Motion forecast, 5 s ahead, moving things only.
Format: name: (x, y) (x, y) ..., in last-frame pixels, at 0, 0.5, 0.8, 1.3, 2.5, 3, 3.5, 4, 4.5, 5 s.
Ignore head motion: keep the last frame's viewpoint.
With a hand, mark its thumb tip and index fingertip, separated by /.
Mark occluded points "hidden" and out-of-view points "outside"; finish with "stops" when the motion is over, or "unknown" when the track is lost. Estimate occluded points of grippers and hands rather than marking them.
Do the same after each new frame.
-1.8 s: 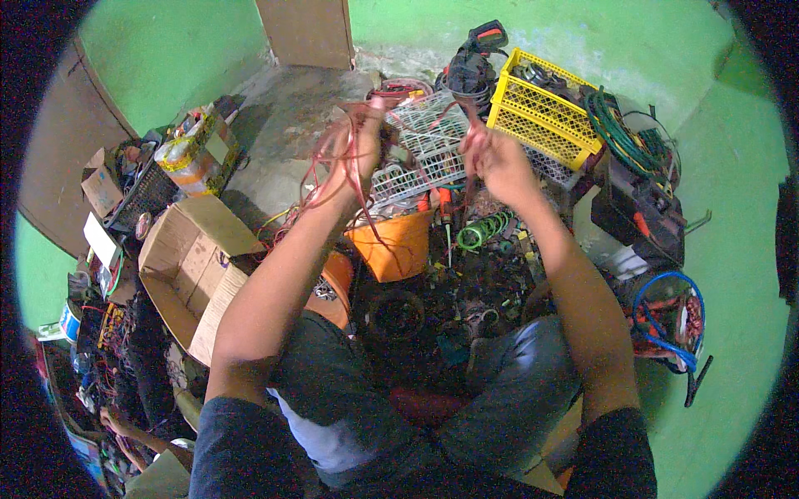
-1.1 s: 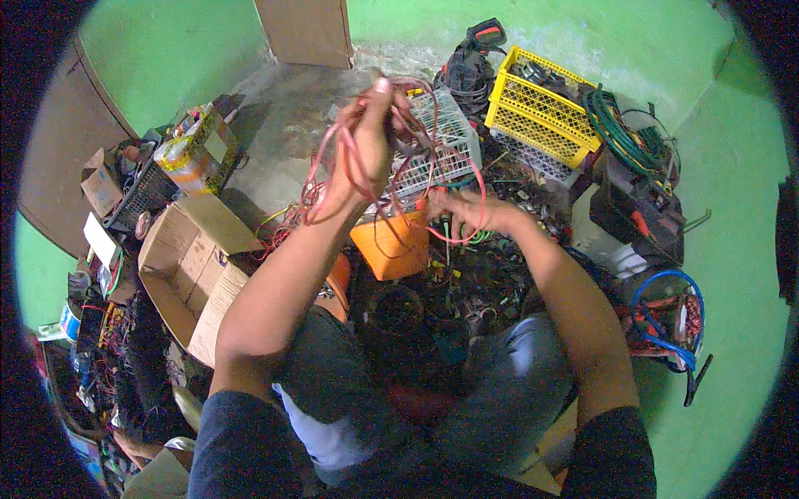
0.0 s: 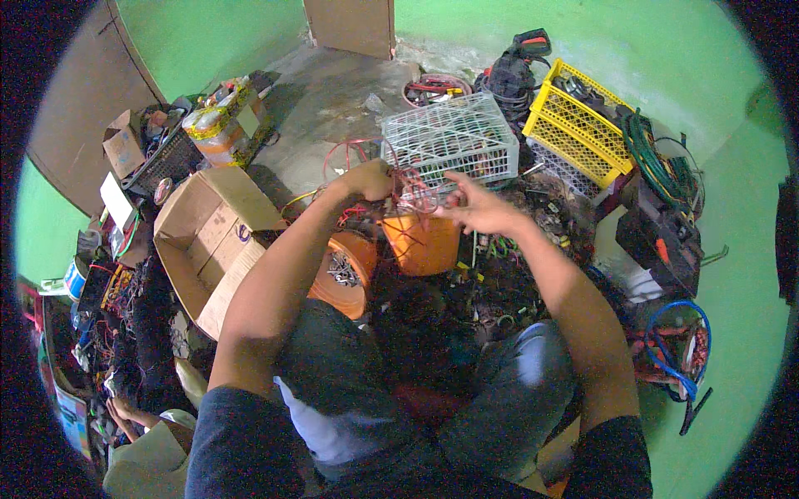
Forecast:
tangled red wire: (402, 190) (401, 151) (356, 75) (371, 4) hidden hidden hidden hidden hidden hidden
left hand: (391, 184)/(392, 189) (401, 132)/(394, 123) (336, 116)/(327, 91) (286, 135)/(288, 130) (395, 140)/(384, 131) (479, 240)/(476, 206) (477, 332)/(466, 314) (490, 331)/(466, 313) (490, 323)/(475, 316) (492, 295)/(482, 289)
right hand: (438, 210)/(447, 176) (397, 159)/(388, 137) (372, 59)/(370, 54) outside (470, 230)/(464, 213) (532, 264)/(527, 246) (512, 329)/(523, 322) (509, 332)/(531, 332) (513, 310)/(522, 305) (517, 286)/(537, 282)

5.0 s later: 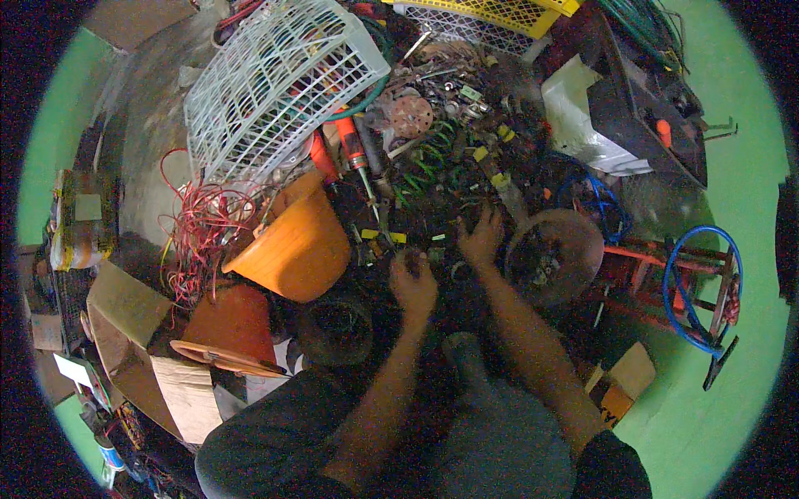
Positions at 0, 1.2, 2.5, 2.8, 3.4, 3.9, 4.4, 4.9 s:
handful of small metal parts: hidden hidden (446, 244) (441, 251) (441, 255) (433, 264) (431, 352) (433, 359)
left hand: (427, 259)/(411, 252) (442, 230)/(424, 214) (434, 224)/(428, 230) (426, 225)/(429, 232) (414, 217)/(440, 220) (407, 229)/(438, 221) (377, 289)/(431, 272) (352, 336)/(428, 318)
right hand: (459, 218)/(484, 201) (436, 263)/(462, 235) (456, 241)/(467, 237) (459, 237)/(449, 234) (459, 237)/(445, 220) (457, 274)/(435, 239) (447, 385)/(388, 347) (714, 301)/(646, 278)

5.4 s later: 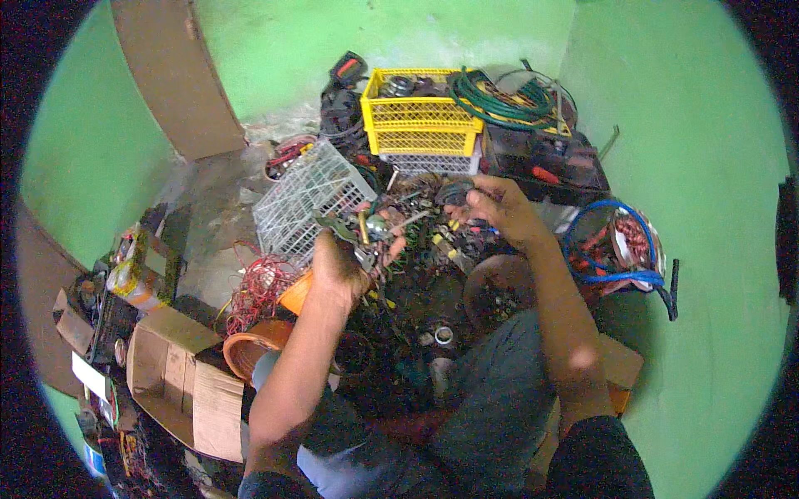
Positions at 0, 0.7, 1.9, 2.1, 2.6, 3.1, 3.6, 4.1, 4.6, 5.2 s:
handful of small metal parts: (370, 235) (419, 246) (356, 261) (358, 257) (403, 247) (411, 259) (416, 258) (400, 255) (394, 253) (371, 255)
left hand: (345, 215)/(367, 209) (396, 231)/(420, 222) (335, 240)/(358, 230) (339, 235)/(358, 223) (372, 237)/(396, 228) (384, 244)/(410, 236) (385, 243)/(413, 234) (375, 242)/(399, 230) (370, 239)/(397, 227) (340, 239)/(365, 228)
right hand: (465, 198)/(450, 193) (503, 267)/(510, 265) (367, 275)/(366, 258) (376, 268)/(373, 256) (441, 201)/(441, 201) (508, 268)/(510, 268) (471, 220)/(472, 211) (412, 265)/(401, 254) (402, 283)/(395, 264) (384, 286)/(378, 267)

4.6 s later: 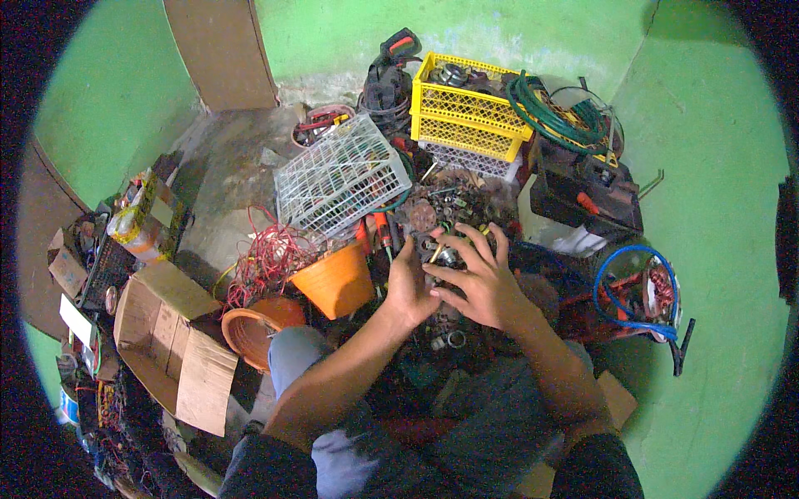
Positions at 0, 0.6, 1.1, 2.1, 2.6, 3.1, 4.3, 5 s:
handful of small metal parts: (434, 256) (410, 255) (304, 284) (267, 298) (280, 289) (266, 290) (326, 305) (326, 309)
left hand: (410, 236)/(443, 229) (378, 231)/(411, 225) (267, 270)/(292, 255) (238, 292)/(259, 274) (250, 282)/(272, 264) (240, 282)/(258, 268) (303, 284)/(334, 283) (308, 288)/(332, 280)
right hand: (441, 292)/(437, 270) (427, 297)/(426, 276) (369, 348)/(362, 342) (309, 333)/(307, 326) (294, 313)/(288, 304) (301, 300)/(303, 297) (322, 315)/(320, 289) (324, 300)/(327, 279)

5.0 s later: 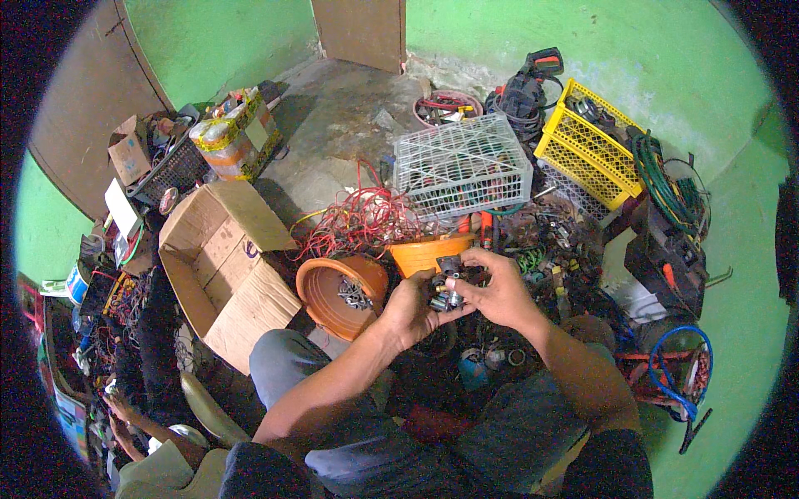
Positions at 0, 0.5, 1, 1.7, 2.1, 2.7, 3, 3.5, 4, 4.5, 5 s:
light orange plastic bucket: (428, 254) (428, 254) (428, 254) (428, 254) (428, 254) (428, 254) (428, 254) (420, 268) (421, 263) (429, 264) (433, 270)
handful of small metal parts: (446, 293) (447, 293) (444, 295) (408, 263) (381, 259) (364, 259) (373, 257) (373, 256) (373, 253) (374, 257) (386, 259)
small black block part: (449, 264) (454, 256) (468, 252) (471, 258) (463, 262) (450, 243) (453, 233) (447, 233) (441, 232) hidden hidden
left hand: (435, 267)/(460, 268) (437, 271)/(457, 272) (438, 273)/(456, 277) (400, 243)/(417, 249) (370, 233)/(385, 240) (348, 232)/(366, 240) (355, 229)/(374, 240) (356, 228)/(375, 238) (357, 228)/(375, 237) (358, 229)/(377, 238) (378, 239)/(392, 242)
right hand: (450, 285)/(458, 265) (455, 271)/(458, 259) (462, 268)/(463, 258) (462, 266)/(461, 254) (457, 270)/(454, 252) (451, 252)/(455, 241) (446, 234)/(451, 229) (444, 237)/(441, 224) (449, 244)/(438, 221) (453, 275)/(455, 268) (455, 255)/(457, 248)

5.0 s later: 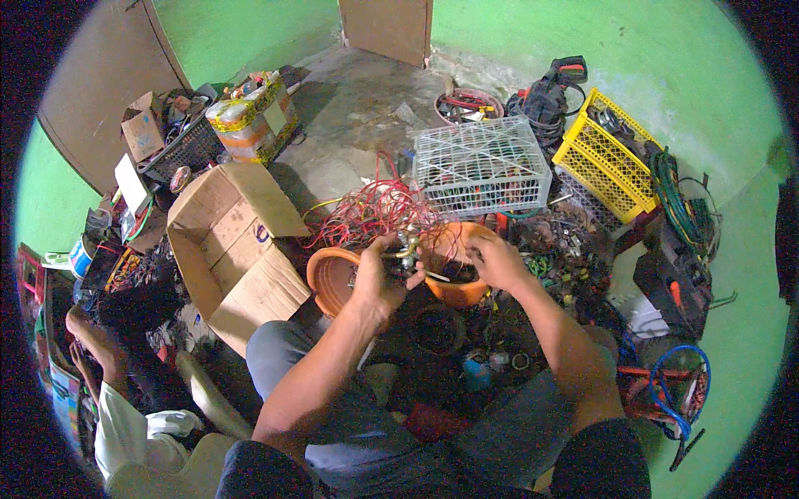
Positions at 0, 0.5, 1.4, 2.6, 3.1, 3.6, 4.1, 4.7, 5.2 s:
handful of small metal parts: (404, 254) (431, 269) (434, 268) (403, 250) (403, 250) (403, 251) (426, 253) (436, 253) (456, 261)
round silver metal fitting: hidden hidden hidden (489, 232) (510, 245) (493, 253) (490, 261) hidden hidden
left hand: (397, 233)/(411, 238) (419, 243)/(441, 248) (419, 240)/(442, 247) (396, 224)/(423, 228) (396, 226)/(422, 229) (395, 226)/(420, 229) (418, 227)/(445, 233) (426, 229)/(455, 232) (443, 236)/(465, 238)
right hand: (470, 255)/(473, 248) (451, 266)/(442, 238) (451, 269)/(447, 252) (491, 217)/(482, 228) (503, 208)/(500, 239) (496, 236)/(492, 251) (500, 257)/(497, 263) (503, 229)/(492, 231) (465, 257)/(466, 237)

